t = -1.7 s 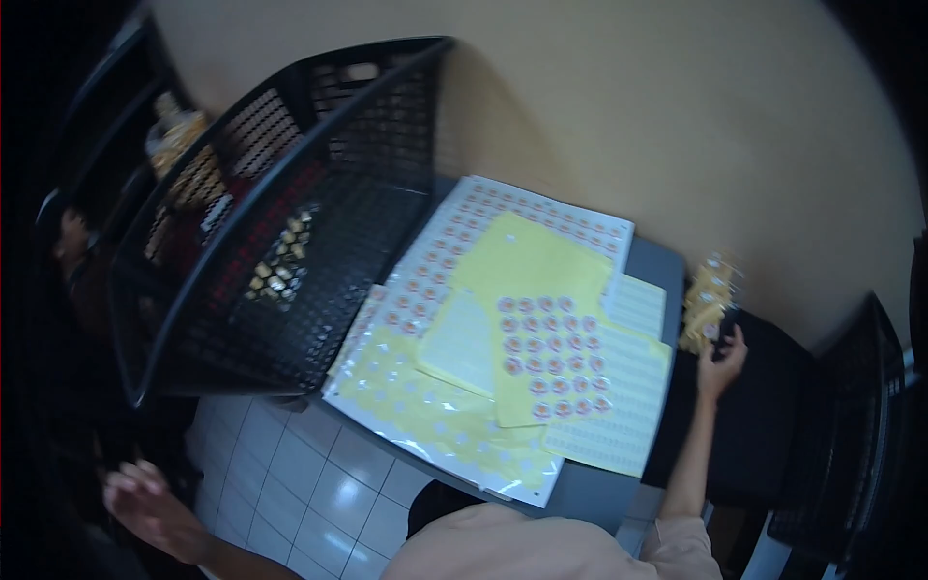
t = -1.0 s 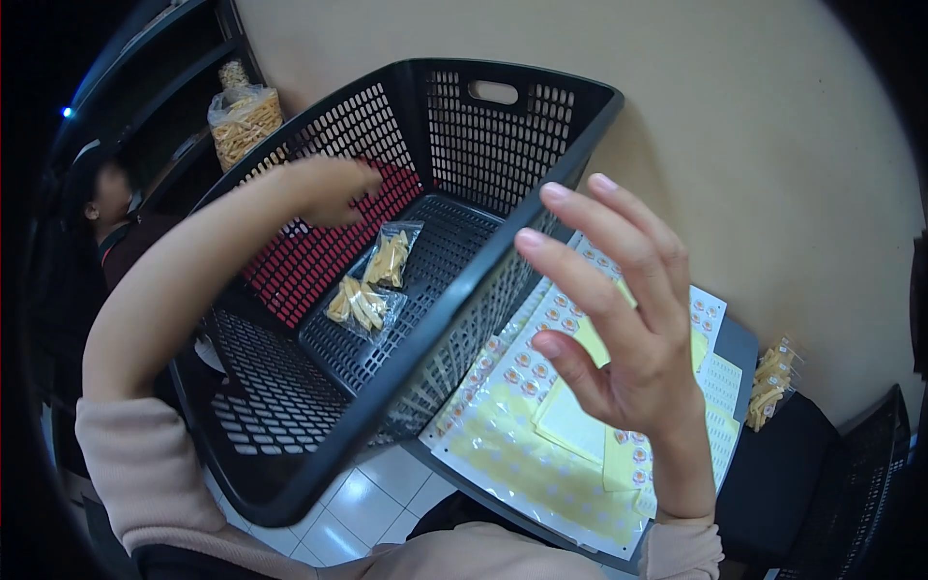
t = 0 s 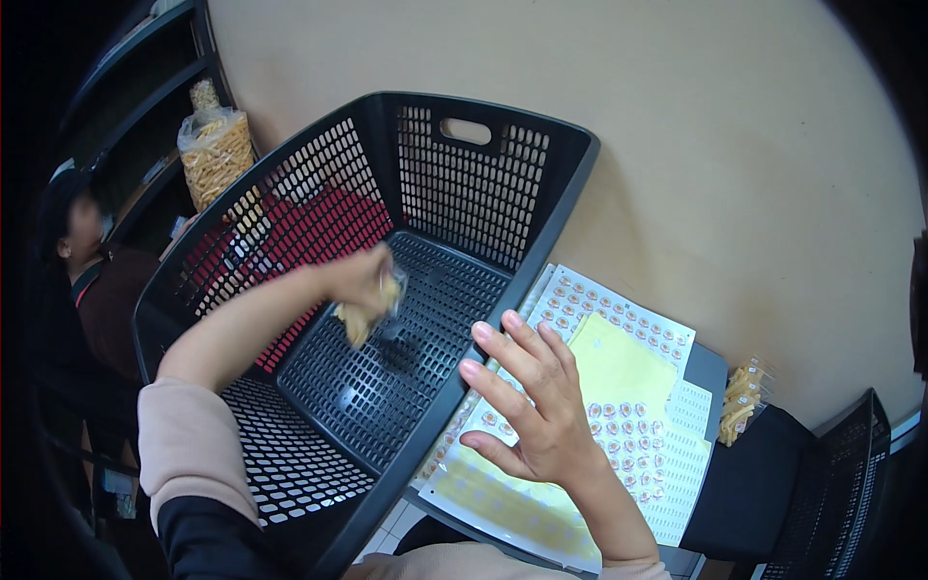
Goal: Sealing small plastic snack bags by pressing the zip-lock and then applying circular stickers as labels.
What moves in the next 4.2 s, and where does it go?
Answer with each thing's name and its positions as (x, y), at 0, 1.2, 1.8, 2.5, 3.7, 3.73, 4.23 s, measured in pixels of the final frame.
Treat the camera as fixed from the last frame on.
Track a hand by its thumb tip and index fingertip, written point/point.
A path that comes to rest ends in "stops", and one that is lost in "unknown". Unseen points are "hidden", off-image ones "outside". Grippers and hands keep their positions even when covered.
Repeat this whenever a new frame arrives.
clear zip bag of yellow snack sticks: (364, 310) (665, 498) (650, 505) (643, 517) (647, 549) (646, 549) (655, 533)
left hand: (385, 312)/(386, 270) (681, 482)/(649, 437) (656, 476)/(647, 446) (648, 485)/(632, 433) (647, 514)/(644, 464) (647, 514)/(644, 463) (639, 499)/(643, 487)
right hand: (458, 433)/(459, 368) (700, 460)/(698, 451) (669, 467)/(665, 457) (664, 477)/(665, 471) (654, 513)/(661, 510) (654, 513)/(661, 510) (670, 495)/(678, 486)

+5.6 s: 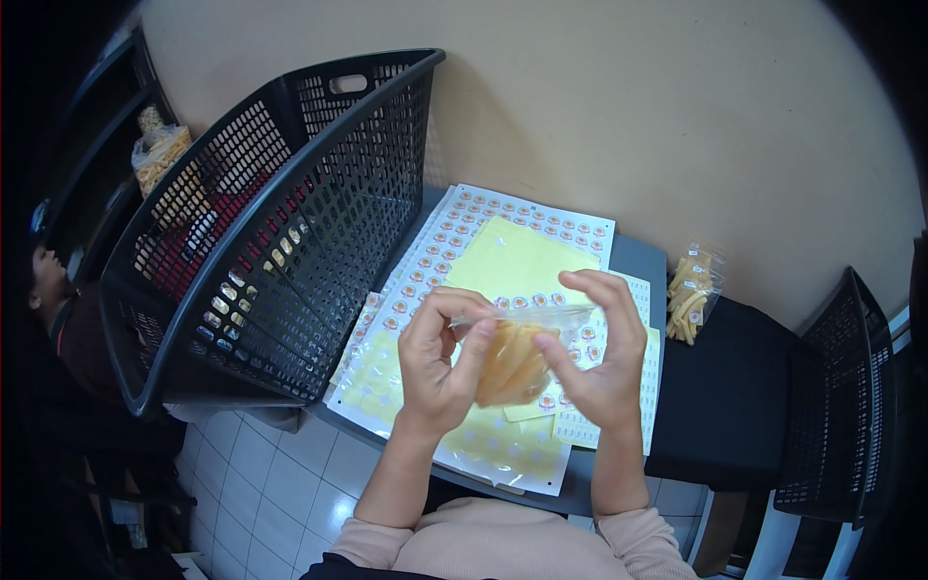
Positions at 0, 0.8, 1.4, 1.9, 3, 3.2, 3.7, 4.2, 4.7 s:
clear zip bag of yellow snack sticks: (515, 357) (531, 367) (529, 365) (537, 343) (548, 344) (546, 353) (543, 350) (533, 368) (542, 365)
left hand: (496, 327)/(492, 320) (517, 337)/(515, 279) (524, 332)/(522, 264) (522, 319)/(519, 315) (548, 327)/(544, 317) (544, 324)/(541, 314) (544, 332)/(539, 319) (529, 345)/(527, 333) (540, 341)/(538, 329)
right hand: (541, 330)/(552, 305) (542, 335)/(542, 326) (544, 328)/(548, 323) (562, 313)/(565, 306) (560, 323)/(572, 312) (558, 325)/(570, 313) (554, 323)/(565, 314) (548, 340)/(554, 332) (558, 337)/(565, 327)

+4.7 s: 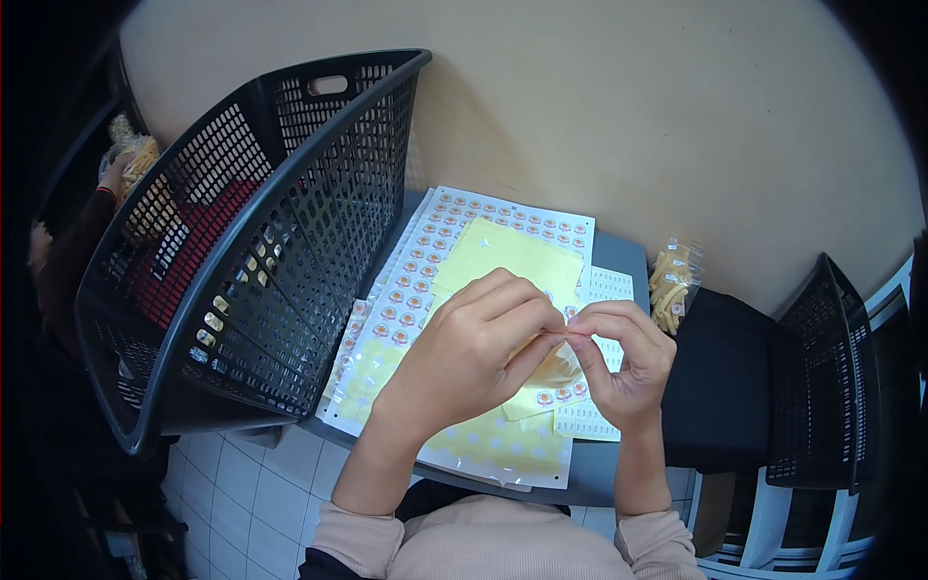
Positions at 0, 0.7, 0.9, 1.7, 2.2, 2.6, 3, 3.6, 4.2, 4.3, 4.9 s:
clear zip bag of yellow snack sticks: (555, 364) (557, 340) (552, 351) (535, 361) (529, 364) (522, 366) (525, 357) (518, 360) (531, 368) (533, 372) (527, 367)
left hand: (552, 341)/(552, 330) (509, 307)/(508, 276) (501, 320)/(497, 312) (524, 338)/(519, 328) (532, 340)/(525, 333) (524, 336)/(514, 334) (511, 338)/(506, 319) (527, 339)/(522, 306) (521, 341)/(502, 289) (522, 341)/(505, 282) (518, 338)/(526, 267)
right hand: (567, 336)/(575, 325) (609, 316)/(618, 313) (608, 324)/(617, 322) (554, 341)/(560, 335) (547, 337)/(551, 333) (540, 334)/(547, 331) (558, 334)/(566, 330) (547, 339)/(558, 335) (556, 338)/(562, 324) (552, 342)/(559, 330) (534, 338)/(544, 332)

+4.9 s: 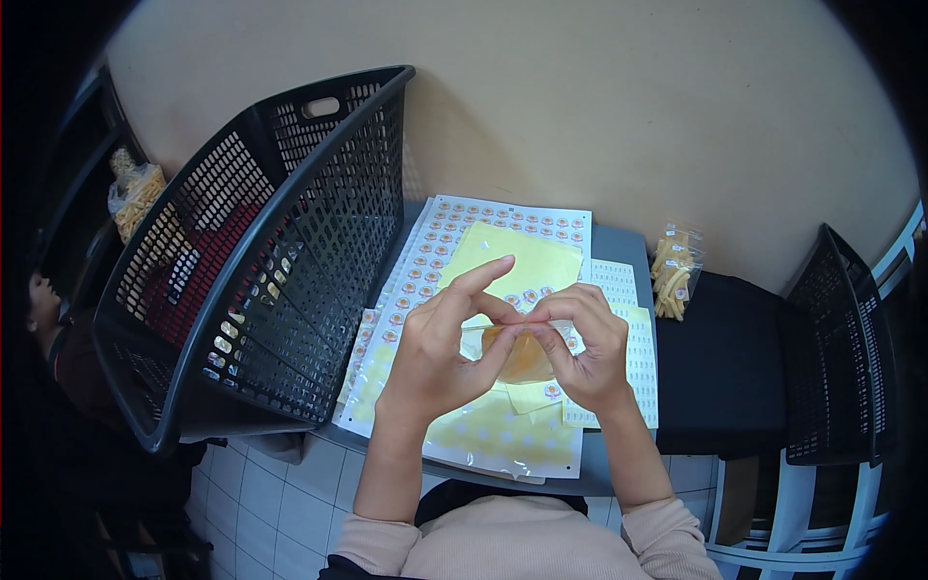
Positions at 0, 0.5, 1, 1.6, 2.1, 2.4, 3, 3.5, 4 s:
clear zip bag of yellow snack sticks: (522, 355) (526, 349) (563, 352) (610, 362) (608, 372) (573, 338) (392, 322) (392, 326) (418, 326)
yellow sheet of round stickers: (538, 390) (538, 390) (538, 390) (538, 390) (538, 390) (538, 390) (538, 390) (538, 390) (534, 332)
left hand: (512, 328)/(510, 258) (519, 323)/(491, 232) (562, 328)/(558, 248) (584, 339)/(584, 277) (550, 351)/(546, 296) (498, 324)/(450, 246) (373, 347)/(369, 321) (391, 350)/(353, 310) (445, 360)/(384, 315)
right hand: (528, 328)/(536, 320) (536, 320)/(543, 311) (578, 325)/(585, 321) (644, 325)/(652, 327) (651, 328)/(659, 329) (637, 304)/(643, 304) (603, 340)/(632, 310) (569, 392)/(604, 342) (525, 367)/(529, 363)

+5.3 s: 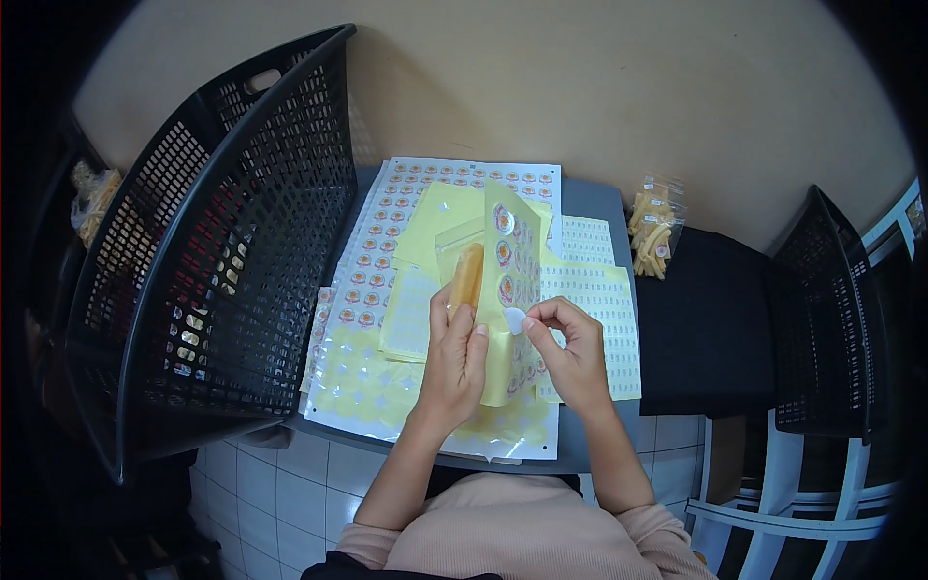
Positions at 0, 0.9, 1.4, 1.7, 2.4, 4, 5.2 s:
clear zip bag of yellow snack sticks: (464, 275) (391, 271) (481, 312) (481, 312) (477, 309) (355, 385) (509, 350)
yellow sheet of round stickers: (512, 283) (554, 311) stops
round logo sticker: (515, 319) (560, 295) (499, 335) (498, 335) (486, 329) (342, 392) (508, 348)
left hand: (480, 326)/(485, 312) (425, 317)/(401, 277) (481, 366)/(438, 290) (485, 371)/(445, 291) (487, 367)/(440, 291) (343, 394)/(337, 354) (509, 351)/(499, 322)
right hand: (528, 324)/(530, 322) (565, 299)/(561, 301) (524, 344)/(525, 340) (521, 349)/(524, 339) (510, 368)/(494, 332) (716, 561)/outside (619, 345)/(622, 315)

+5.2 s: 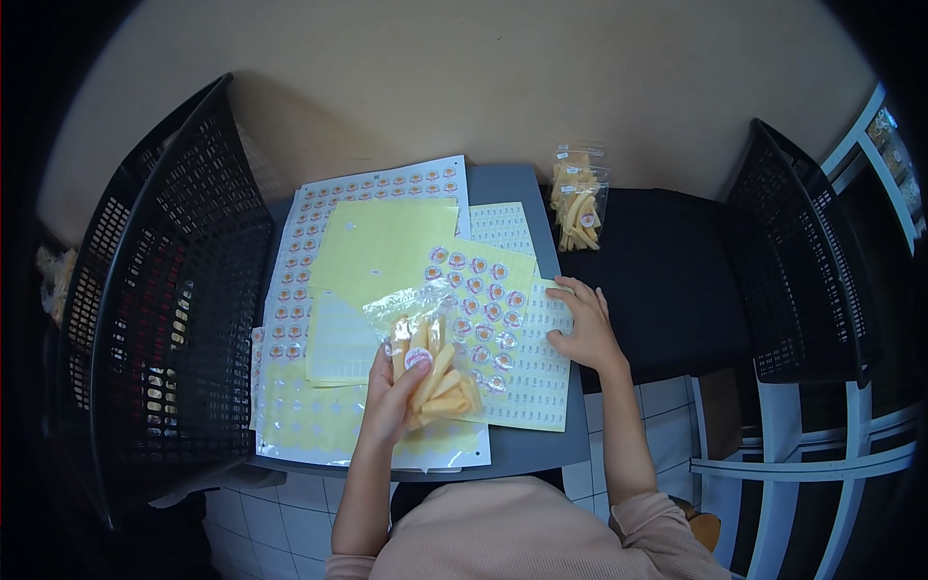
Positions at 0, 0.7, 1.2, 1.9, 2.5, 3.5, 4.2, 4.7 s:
clear zip bag of yellow snack sticks: (423, 360) (341, 378) (347, 382) (386, 350) (396, 343) (400, 343) (424, 341) (537, 303)
round logo sticker: (418, 360) (333, 383) (341, 390) (397, 364) hidden hidden hidden (544, 321)
yellow sheet of small white date labels: (538, 358) (532, 359) (534, 360) (516, 370) stops
small white date label: hidden hidden hidden (508, 299) (365, 358) (366, 368) (398, 350) (496, 274)
left hand: (420, 362)/(412, 333) (338, 380)/(327, 349) (346, 393)/(328, 358) (405, 365)/(376, 331) (414, 368)/(383, 334) (424, 371)/(376, 337) (444, 367)/(397, 325) (443, 364)/(390, 307)
right hand: (553, 330)/(553, 297) (553, 304)/(563, 288) (555, 304)/(562, 293) (519, 296)/(513, 295) (370, 363)/(379, 358) (371, 367)/(382, 362) (399, 369)/(439, 320) (547, 347)/(556, 314)

